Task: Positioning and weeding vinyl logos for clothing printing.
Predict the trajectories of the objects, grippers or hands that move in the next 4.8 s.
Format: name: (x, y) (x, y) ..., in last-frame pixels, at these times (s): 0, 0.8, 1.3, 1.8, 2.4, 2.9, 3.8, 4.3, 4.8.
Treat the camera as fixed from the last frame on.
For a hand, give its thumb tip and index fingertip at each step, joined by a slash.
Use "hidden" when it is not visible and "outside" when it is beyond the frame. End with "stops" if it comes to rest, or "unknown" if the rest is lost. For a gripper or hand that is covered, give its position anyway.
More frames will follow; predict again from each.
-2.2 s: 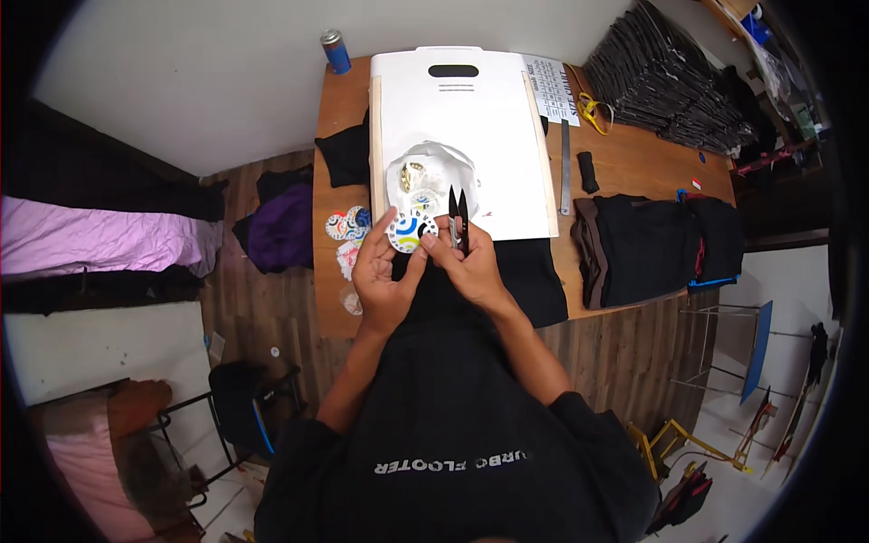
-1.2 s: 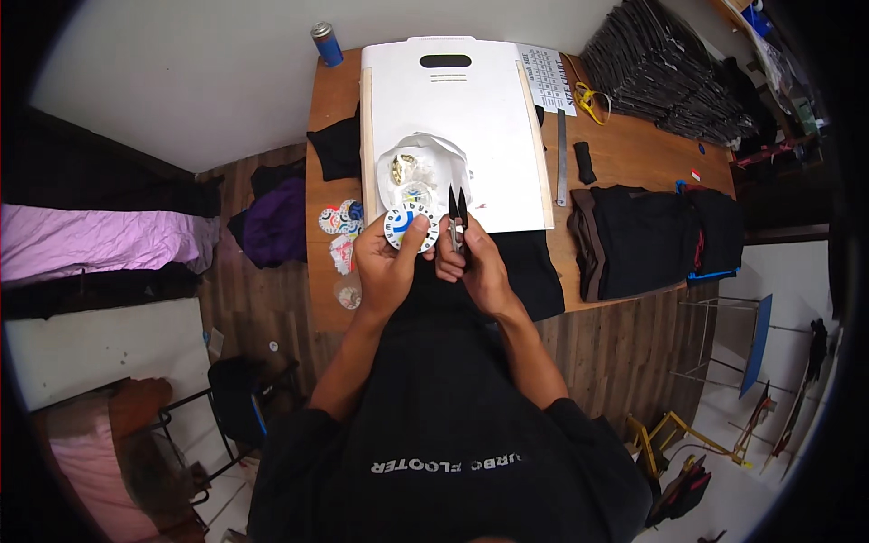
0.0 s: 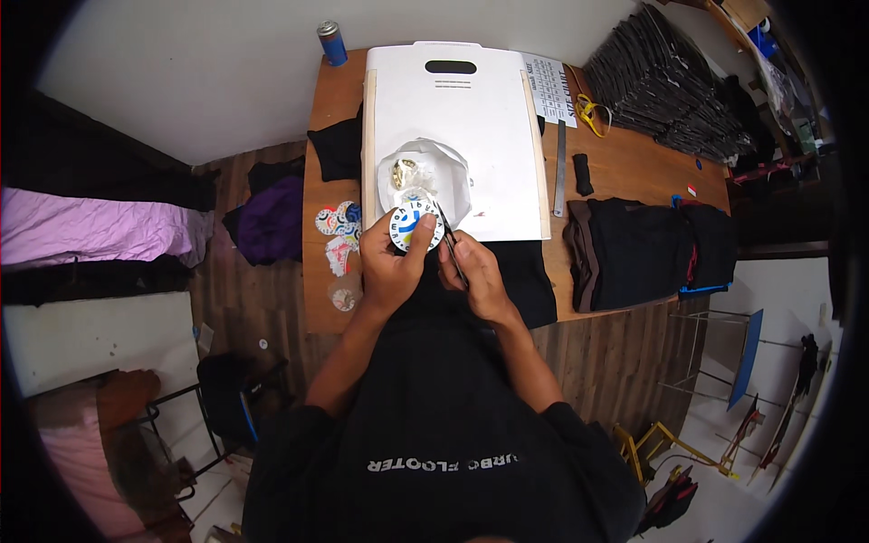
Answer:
round white logo patch with blue and green print: (417, 227) (435, 170) (431, 167) (427, 176) (429, 181) (435, 181) (425, 181) stops
black thread snips: (449, 240) (461, 187) (459, 177) (460, 185) (458, 190) (463, 184) (455, 195) stops
left hand: (426, 215)/(427, 217) (441, 155)/(444, 162) (439, 155)/(441, 158) (436, 164)/(438, 167) (438, 167)/(441, 172) (443, 170)/(444, 174) (434, 165)/(435, 172) (437, 169)/(437, 176) unknown
right hand: (457, 237)/(436, 256) (467, 178)/(453, 202) (465, 167)/(449, 191) (463, 175)/(447, 199) (461, 181)/(447, 207) (464, 178)/(449, 196) (460, 191)/(441, 209) (455, 194)/(440, 212) (455, 197)/(443, 217)

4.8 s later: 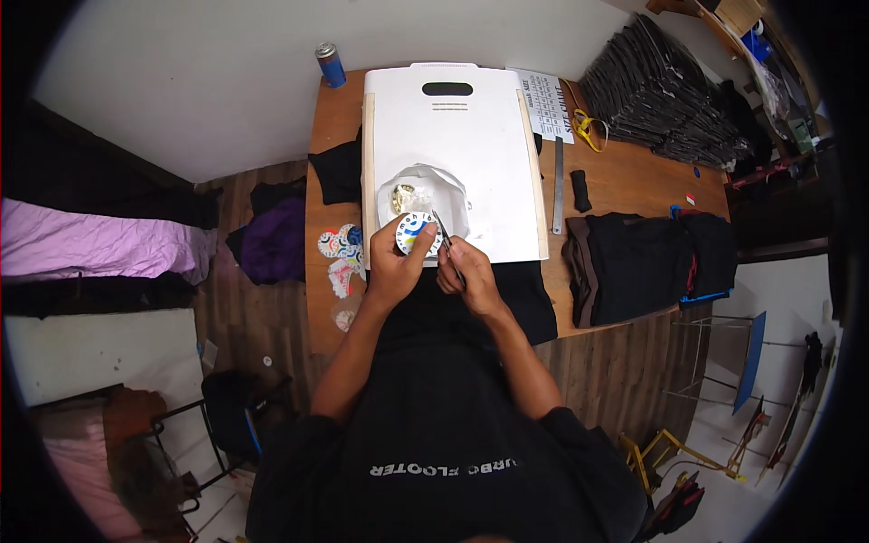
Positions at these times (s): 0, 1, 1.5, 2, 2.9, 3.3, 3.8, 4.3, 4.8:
black thread snips: (448, 246) (451, 226) (452, 244) (453, 250) (454, 246) (453, 248) (459, 237) (464, 229) (466, 221)
right hand: (448, 243)/(436, 261) (440, 232)/(436, 237) (455, 243)/(434, 258) (456, 249)/(438, 267) (456, 242)/(442, 264) (455, 246)/(442, 267) (459, 236)/(442, 255) (445, 241)/(441, 238) (450, 226)/(445, 232)

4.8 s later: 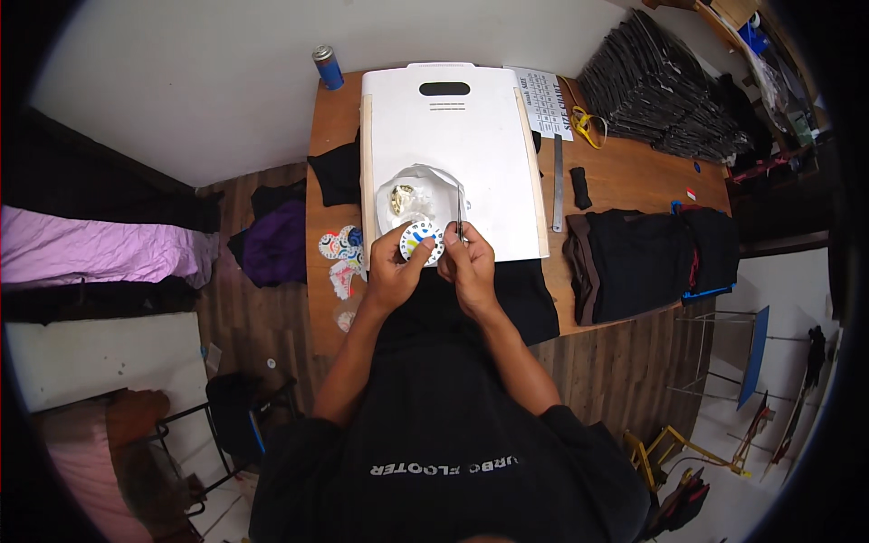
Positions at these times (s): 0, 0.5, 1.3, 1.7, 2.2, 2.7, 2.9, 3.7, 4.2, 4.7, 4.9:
round white logo patch with blue and green print: (422, 243) (398, 235) (401, 251) (406, 254) (408, 250) (416, 256) (418, 254) (413, 252) (412, 250) (420, 253) (421, 250)
black thread snips: (460, 220) (443, 215) (436, 253) (438, 265) (439, 262) (446, 245) (447, 245) (444, 263) (443, 262) (449, 245) (451, 243)
left hand: (425, 237)/(427, 232) (400, 227)/(406, 223) (406, 237)/(408, 239) (413, 242)/(411, 243) (414, 240)/(415, 241) (422, 247)/(422, 248) (424, 247)/(424, 248) (421, 243)/(420, 243) (420, 241)/(420, 240) (426, 247)/(425, 245) (427, 246)/(428, 244)
right hand: (444, 225)/(439, 231) (429, 218)/(425, 217) (438, 253)/(415, 265) (442, 262)/(422, 282) (442, 259)/(426, 279) (434, 258)/(428, 258) (428, 258)/(425, 254) (448, 261)/(428, 281) (447, 259)/(430, 280) (438, 254)/(430, 258) (431, 257)/(427, 252)

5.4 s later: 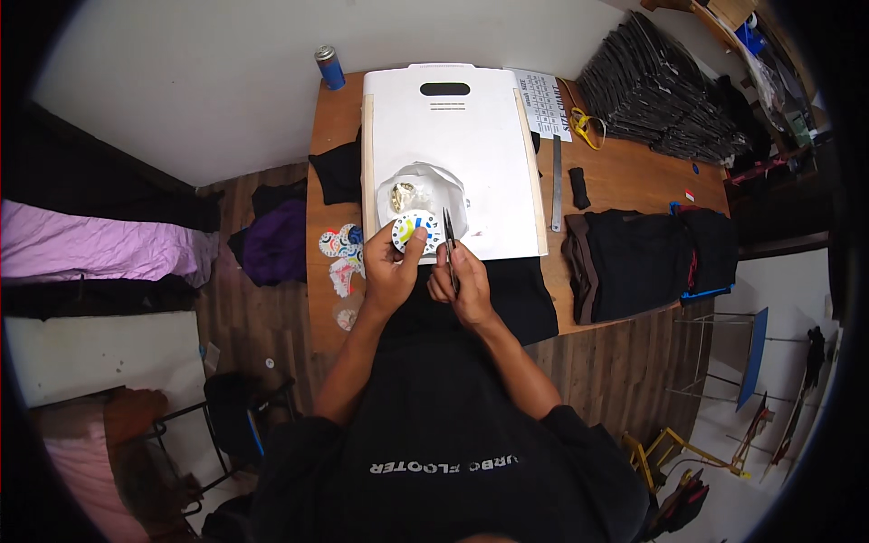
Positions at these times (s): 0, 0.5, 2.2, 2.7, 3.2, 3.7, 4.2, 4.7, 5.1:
black thread snips: (449, 244) (449, 247) (448, 248) (447, 246) (449, 238) (448, 242) (455, 236) (458, 226) (452, 244)
right hand: (451, 245)/(433, 261) (450, 246)/(434, 266) (449, 247)/(435, 266) (450, 243)/(436, 266) (452, 235)/(438, 259) (450, 239)/(437, 262) (456, 235)/(438, 250) (446, 240)/(434, 237) (455, 246)/(434, 262)

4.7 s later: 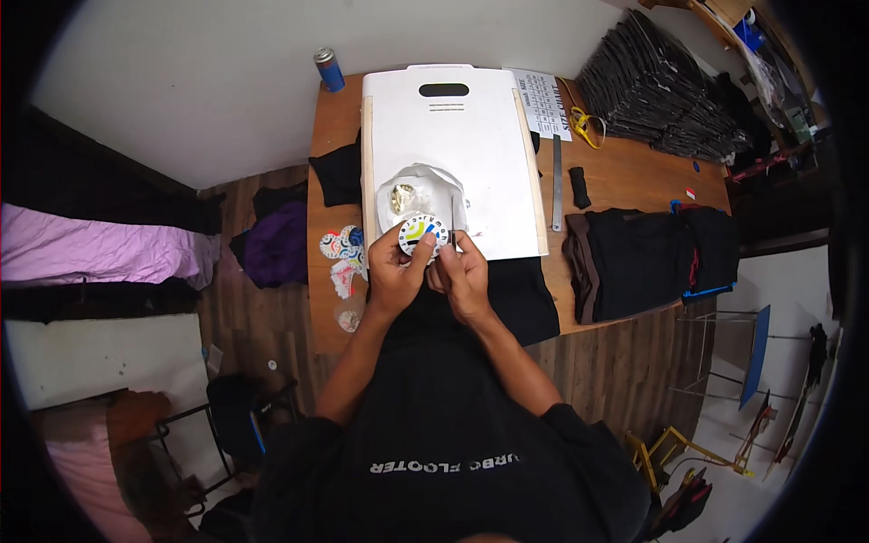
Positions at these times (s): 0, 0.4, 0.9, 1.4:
black thread snips: (454, 227) (448, 245) stops
right hand: (441, 241)/(430, 238) (451, 246)/(430, 263) stops

